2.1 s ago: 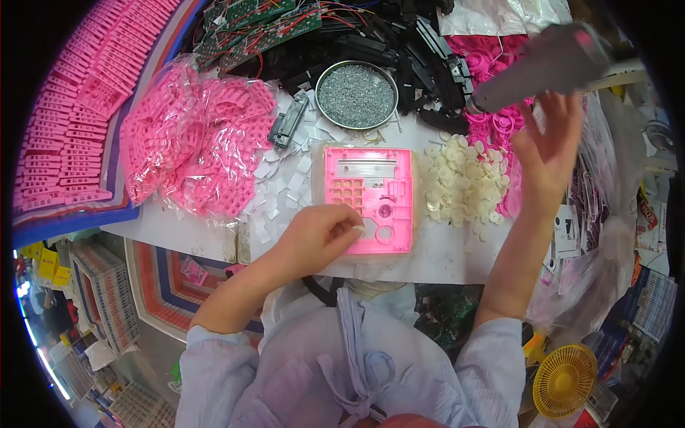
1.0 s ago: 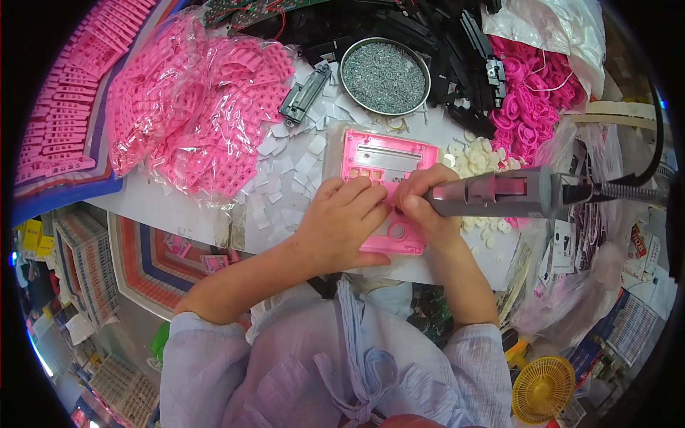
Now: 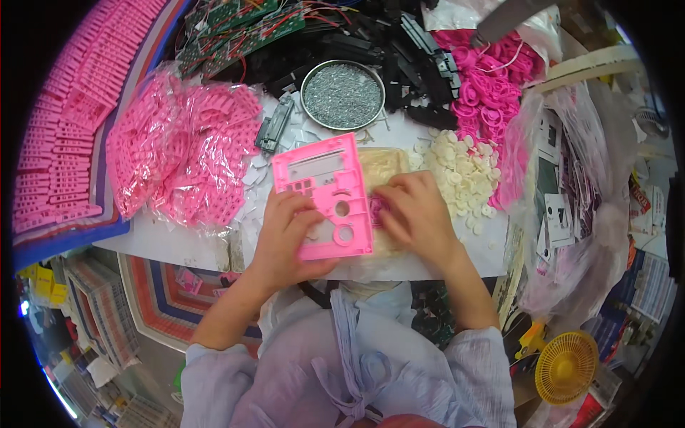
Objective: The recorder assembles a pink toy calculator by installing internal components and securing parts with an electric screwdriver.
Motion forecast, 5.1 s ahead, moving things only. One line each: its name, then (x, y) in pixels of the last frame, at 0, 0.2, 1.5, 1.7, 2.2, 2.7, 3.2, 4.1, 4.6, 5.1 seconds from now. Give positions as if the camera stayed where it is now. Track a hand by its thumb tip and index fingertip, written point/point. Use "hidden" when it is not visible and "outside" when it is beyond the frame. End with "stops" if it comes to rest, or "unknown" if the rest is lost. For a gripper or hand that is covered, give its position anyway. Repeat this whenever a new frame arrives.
gray electric screwdriver: (512, 15) (512, 15) (512, 15) (523, 34) (544, 302) (520, 331) (472, 315) (590, 339) (606, 330) (554, 137)
pink toy calculator panel: (322, 197) (320, 199) (360, 194) stops
magenta plastic dial: (378, 208) (377, 211) (407, 255) (392, 240) (353, 266) (372, 292) (373, 304) (367, 273) (370, 273) (369, 255)
left hand: (329, 255)/(323, 218) (328, 254)/(321, 219) (402, 244)/(418, 218) (391, 249)/(409, 210) (356, 284)/(378, 241) (358, 308)/(396, 285) (364, 319)/(397, 307) (370, 258)/(388, 257) (372, 261)/(392, 257) (364, 255)/(382, 232)
right hand: (390, 209)/(387, 191) (392, 211)/(391, 199) (502, 184)/(556, 153) (493, 36)/(511, 15) (519, 340)/(513, 276) (482, 362)/(467, 316) (450, 365)/(434, 305) (515, 325)/(530, 268) (526, 299)/(537, 240) (487, 163)/(509, 118)

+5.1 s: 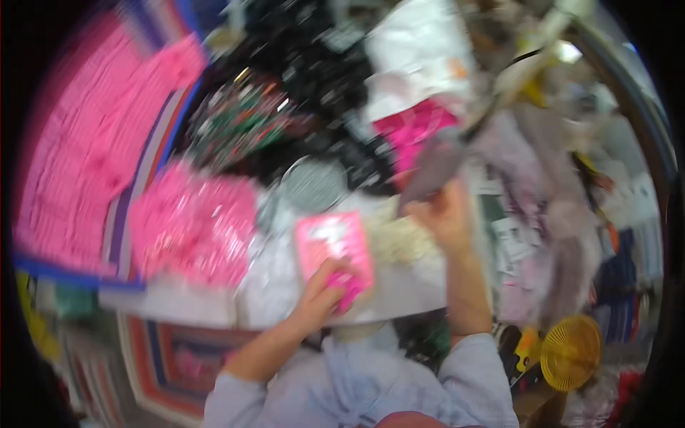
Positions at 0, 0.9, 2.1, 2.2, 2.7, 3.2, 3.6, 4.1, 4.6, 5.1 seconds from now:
gray electric screwdriver: (433, 169) (393, 111) stops
magenta plastic dial: (345, 287) (338, 292) (334, 290) (334, 288) (316, 296) (329, 305) (325, 287) (327, 289) (327, 296) (327, 297)
flat dark metal blade: hidden hidden hidden hidden (349, 286) (354, 301) (368, 283) (355, 300) (340, 302) (340, 301)
left hand: (343, 291)/(353, 272) (343, 290)/(352, 279) (341, 287)/(350, 275) (340, 285)/(350, 271) (318, 302)/(328, 281) (333, 316)/(343, 297) (330, 304)/(330, 271) (331, 304)/(329, 269) (333, 312)/(333, 278) (336, 312)/(331, 278)

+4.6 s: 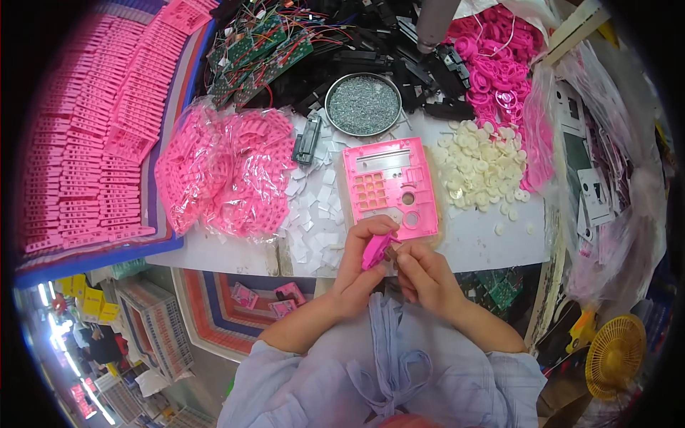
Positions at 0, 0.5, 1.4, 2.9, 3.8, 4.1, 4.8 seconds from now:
magenta plastic dial: (376, 250) (376, 250) (379, 252) (381, 231) (388, 236) stops
flat dark metal blade: (392, 257) (392, 254) (393, 257) (413, 239) (406, 239) (412, 238) (405, 238)
left hand: (382, 270)/(384, 228) (386, 270)/(382, 226) (380, 261)/(387, 229) (379, 251)/(393, 207) (389, 260)/(402, 213) stops
right hand: (401, 255)/(394, 265) (401, 255)/(396, 262) (403, 256)/(396, 268) (417, 245)/(414, 251) (409, 242)/(407, 254) (417, 239)/(412, 251) (411, 240)/(407, 251)

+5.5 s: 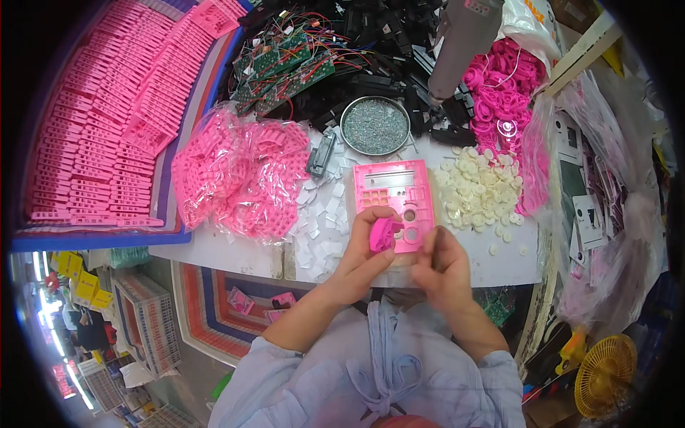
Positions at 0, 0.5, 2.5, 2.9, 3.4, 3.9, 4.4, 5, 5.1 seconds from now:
magenta plastic dial: (383, 234) (383, 240) (383, 242) (386, 243) (389, 247) (395, 264) (401, 268) stops
flat dark metal blade: (429, 248) (415, 258) (418, 269) (458, 260) (498, 249) (400, 279) (399, 281) stops
left hand: (392, 254)/(388, 209) (398, 258)/(382, 211) (397, 254)/(387, 219) (399, 255)/(391, 222) (383, 240)/(399, 227) (370, 249)/(405, 244) (385, 257)/(411, 254) (389, 259)/(412, 259) (388, 260)/(410, 262)
right hand: (410, 260)/(421, 243) (384, 281)/(383, 254) (404, 273)/(405, 260) (406, 268)/(410, 258) (490, 258)/(486, 262) (403, 283)/(396, 307) (403, 287)/(404, 308) stops

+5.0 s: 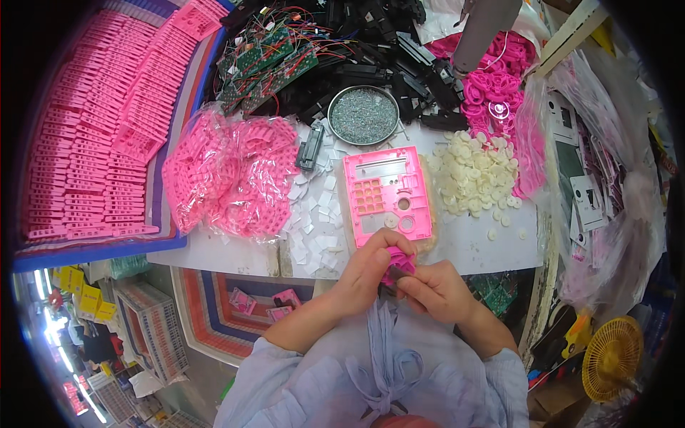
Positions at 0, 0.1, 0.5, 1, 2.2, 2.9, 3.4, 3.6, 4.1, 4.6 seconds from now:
magenta plastic dial: (399, 263) (399, 263) (376, 262) (391, 254) (417, 261) (388, 268) (400, 264) (399, 262) (386, 242) (379, 245)
flat dark metal blade: (396, 275) (396, 276) (486, 247) (439, 268) hidden (411, 273) (414, 270) (406, 272) hidden hidden
left hand: (383, 250)/(408, 249) (383, 252)/(406, 252) (364, 243)/(385, 245) (367, 226)/(400, 234) (396, 234)/(420, 228) (384, 270)/(394, 249) (395, 271)/(406, 250) (390, 271)/(405, 249) (388, 231)/(394, 219) (356, 229)/(379, 214)
right hand: (400, 282)/(404, 300) (400, 282)/(405, 299) (472, 257)/(459, 281) (419, 271)/(411, 257) unknown

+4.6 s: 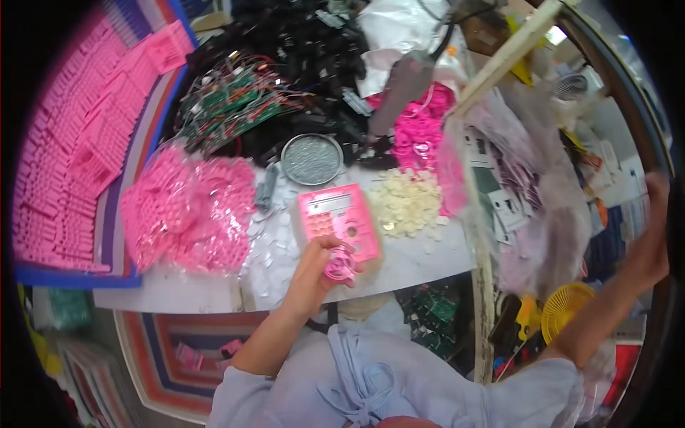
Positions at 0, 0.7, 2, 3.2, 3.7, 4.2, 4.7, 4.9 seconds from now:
pink toy calculator panel: (338, 226) (338, 226) (295, 238) (338, 233) stops
magenta plastic dial: (340, 264) (375, 243) (352, 237) stops
small cream plastic disc: (345, 242) (345, 242) (309, 260) (341, 259) (344, 255) (347, 250) (352, 244) (363, 240)
left hand: (322, 251)/(335, 240) (331, 233)/(314, 209) (258, 224)/(247, 208) (312, 219)/(304, 201) (328, 264)/(324, 256) (331, 273)/(320, 269) (321, 275)/(309, 278) (319, 282)/(313, 287)
right hand: (592, 212)/(598, 170) (385, 239)/(383, 228) (360, 231)/(356, 219) (369, 246)/(361, 224) (350, 266)/(345, 258) (359, 254)/(352, 245) (363, 249)/(360, 240) (368, 239)/(367, 232)

